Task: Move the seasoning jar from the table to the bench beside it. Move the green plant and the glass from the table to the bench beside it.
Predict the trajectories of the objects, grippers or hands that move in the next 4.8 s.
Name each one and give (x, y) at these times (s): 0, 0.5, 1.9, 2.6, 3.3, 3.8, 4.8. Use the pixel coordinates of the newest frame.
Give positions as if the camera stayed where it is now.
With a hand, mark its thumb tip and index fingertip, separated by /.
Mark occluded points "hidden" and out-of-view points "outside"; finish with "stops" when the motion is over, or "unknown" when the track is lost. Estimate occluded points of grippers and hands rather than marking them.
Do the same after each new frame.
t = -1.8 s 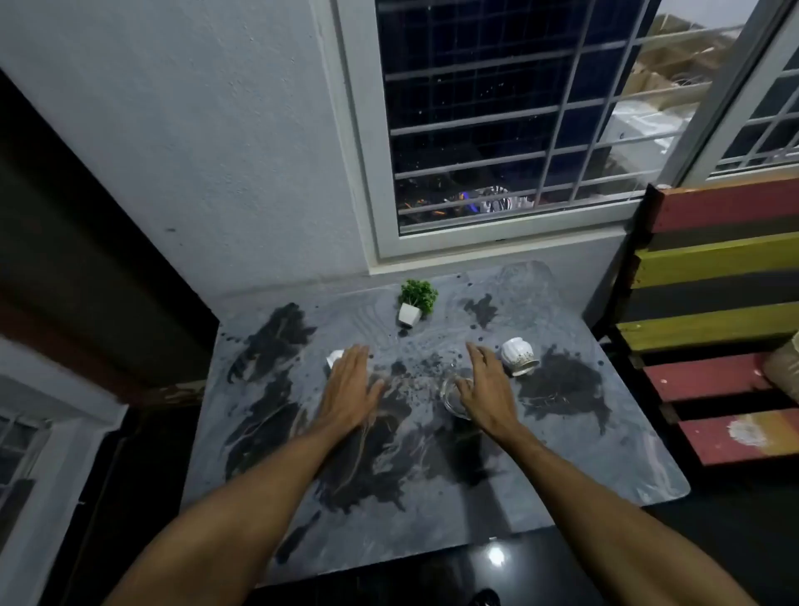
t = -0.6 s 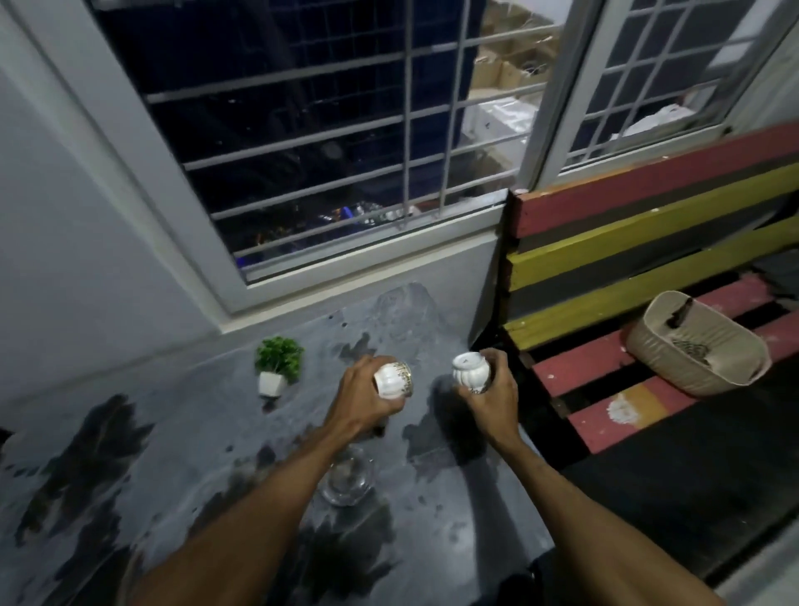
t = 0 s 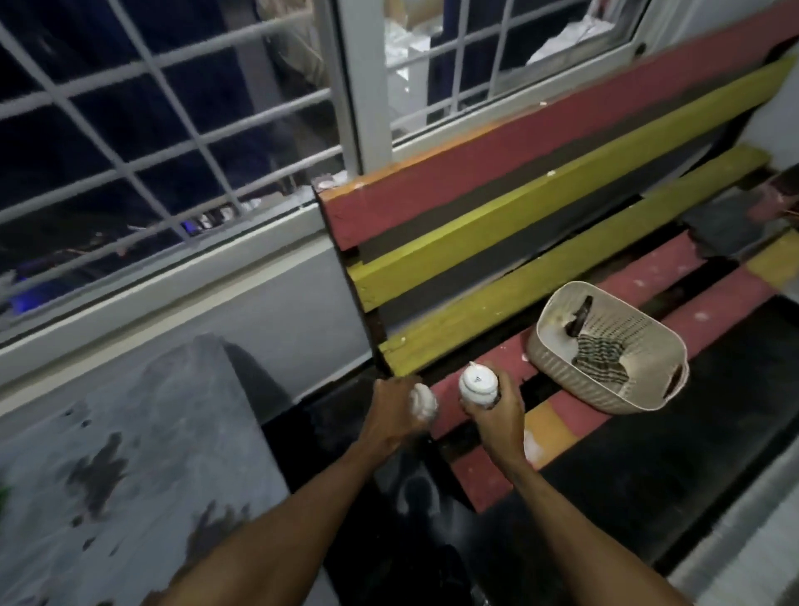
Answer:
small white ceramic jar: (421, 402) (452, 390) (447, 395) stops
small green plant in white pot: outside outside outside outside outside (449, 486) (495, 460)
clear glass: outside outside outside outside outside (519, 486) (530, 445)
left hand: (436, 419)/(423, 394) (467, 399)/(445, 385) (160, 590)/(140, 536) outside outside (453, 523)/(438, 490) (509, 472)/(488, 454)
right hand: (458, 397)/(480, 372) (482, 394)/(494, 373) (242, 539)/(248, 503) outside outside (553, 501)/(550, 472) (553, 445)/(559, 426)

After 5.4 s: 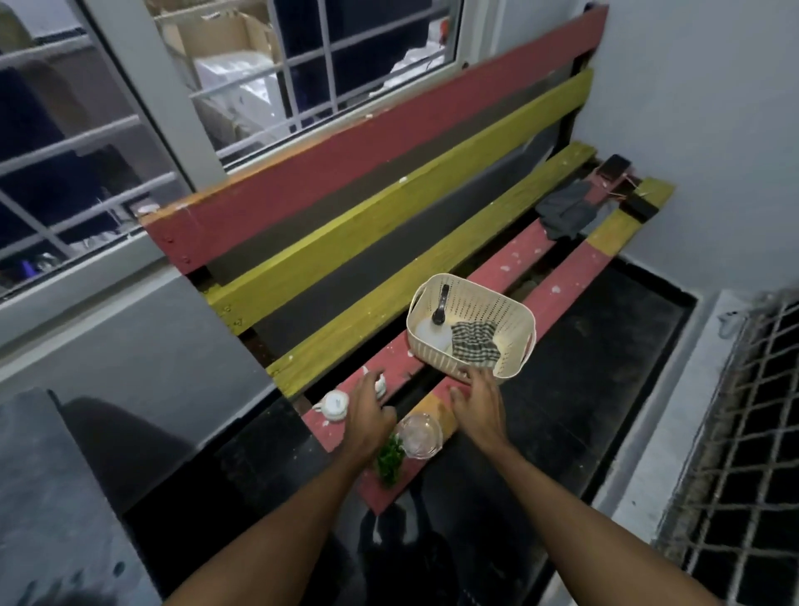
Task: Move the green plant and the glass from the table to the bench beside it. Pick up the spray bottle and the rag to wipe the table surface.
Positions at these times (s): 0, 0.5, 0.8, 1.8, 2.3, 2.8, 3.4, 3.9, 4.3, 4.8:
white spray bottle with black nozzle: (436, 325) (436, 325) (437, 319) (195, 418) outside outside outside outside outside outside
checkered rag: (474, 342) (474, 342) (467, 339) (301, 333) outside outside outside outside outside outside
left hand: (385, 413)/(382, 374) (435, 325)/(436, 300) (447, 323)/(439, 317) (191, 380)/(209, 390) outside outside outside outside outside outside
right hand: (454, 391)/(459, 370) (468, 343)/(476, 321) (461, 360)/(464, 328) (315, 351)/(311, 329) outside outside outside outside outside outside

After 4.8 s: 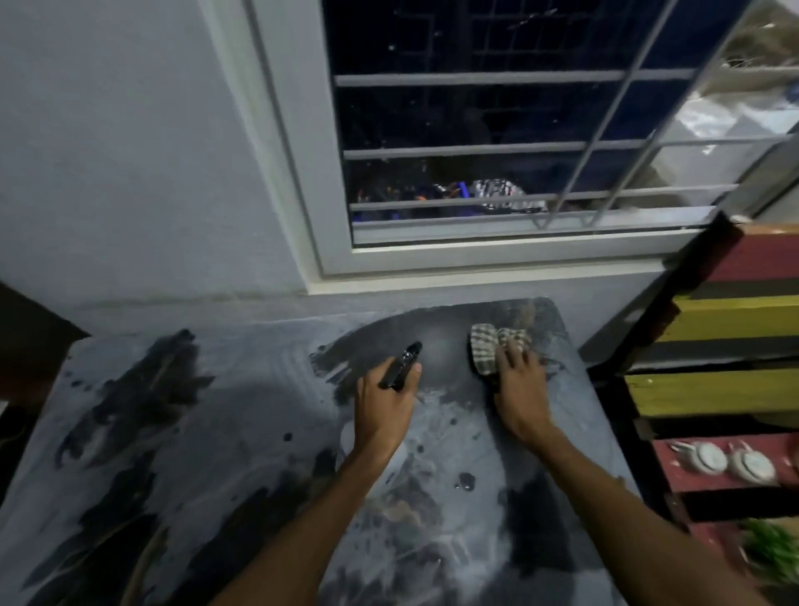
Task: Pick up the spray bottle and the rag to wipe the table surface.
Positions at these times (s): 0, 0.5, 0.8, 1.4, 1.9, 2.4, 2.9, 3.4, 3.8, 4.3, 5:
white spray bottle with black nozzle: (382, 420) (476, 411) (430, 409) (264, 444) (70, 498) outside outside (70, 536) outside outside outside
checkered rag: (496, 347) (551, 323) (511, 307) (353, 331) (223, 384) (117, 363) (130, 356) (275, 408) (265, 418) (112, 478) (25, 438)
left hand: (416, 364)/(414, 383) (521, 363)/(499, 388) (457, 347)/(449, 378) (291, 372)/(284, 405) (111, 408)/(114, 431) outside outside (104, 455)/(103, 488) (174, 493)/(162, 541) (15, 590)/outside outside
right hand: (504, 396)/(502, 355) (551, 355)/(557, 320) (502, 340)/(508, 303) (364, 367)/(353, 328) (231, 420)/(231, 378) (107, 402)/(109, 360) (134, 388)/(129, 349) (286, 448)/(277, 404) (284, 447)/(264, 406) (138, 515)/(114, 477) (40, 463)/(18, 430)

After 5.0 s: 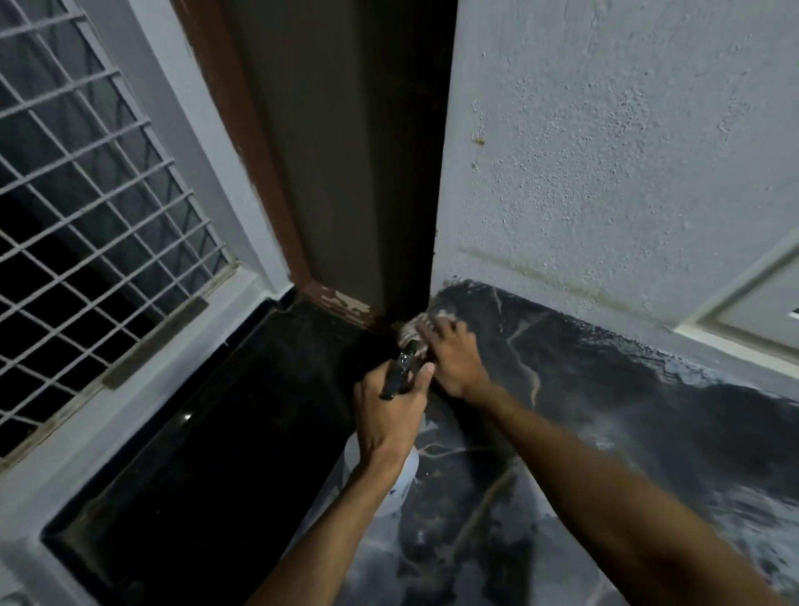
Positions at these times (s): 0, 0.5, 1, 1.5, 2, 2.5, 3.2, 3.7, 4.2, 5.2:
white spray bottle with black nozzle: (387, 434) (401, 396) (518, 412) (658, 445) (547, 375) (407, 326) (495, 368) (717, 470) outside outside
checkered rag: (423, 331) (429, 294) (592, 365) outside (657, 351) (460, 273) (600, 348) outside outside outside
left hand: (429, 364)/(417, 385) (439, 333)/(427, 359) (560, 354)/(549, 379) (715, 397)/(699, 419) (596, 326)/(582, 350) (451, 274)/(440, 293) (548, 320)/(532, 340) (774, 427)/(773, 448) outside outside
right hand: (426, 356)/(419, 323) (443, 324)/(436, 289) (615, 402)/(603, 362) (779, 459)/outside (633, 378)/(646, 340) (446, 295)/(452, 269) (589, 389)/(592, 347) outside outside outside

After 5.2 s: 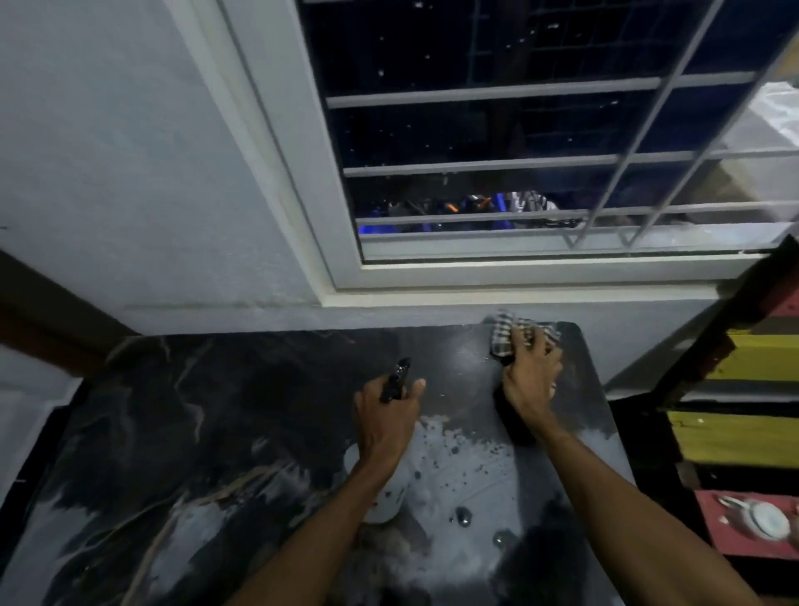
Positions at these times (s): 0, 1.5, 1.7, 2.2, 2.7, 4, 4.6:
white spray bottle with black nozzle: (381, 445) outside outside outside outside outside outside
checkered rag: (522, 337) (101, 490) (110, 531) (128, 464) outside (268, 568) outside
left hand: (421, 378)/(407, 407) outside outside outside outside outside outside
right hand: (513, 373)/(516, 332) (131, 510)/(103, 488) (142, 566)/(106, 542) (141, 497)/(131, 464) outside outside/(269, 566) outside

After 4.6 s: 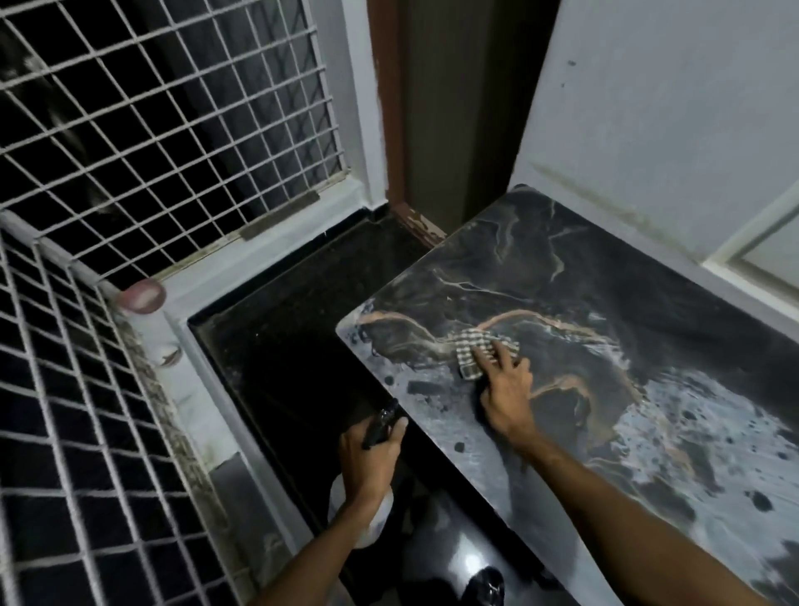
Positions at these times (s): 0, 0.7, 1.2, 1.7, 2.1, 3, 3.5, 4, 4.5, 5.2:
white spray bottle with black nozzle: (367, 479) (295, 391) (347, 410) (496, 433) (537, 417) (367, 282) (348, 270) (401, 240) (447, 238) (498, 228)
checkered rag: (483, 351) (349, 312) (496, 338) (665, 416) (688, 401) (463, 253) (419, 253) (488, 224) (578, 245) (612, 237)
left hand: (405, 420)/(389, 448) (328, 341)/(315, 362) (392, 366)/(377, 384) (556, 398)/(541, 421) (588, 376)/(583, 400) (410, 251)/(394, 265) (390, 237)/(376, 247) (445, 214)/(426, 224) (495, 208)/(479, 224) (545, 204)/(532, 213)
right hand: (495, 391)/(478, 348) (357, 343)/(342, 313) (500, 384)/(490, 339) (659, 460)/(658, 417) (667, 437)/(676, 403) (455, 286)/(455, 252) (433, 278)/(414, 247) (486, 252)/(485, 222) (562, 268)/(575, 242) (592, 261)/(607, 232)

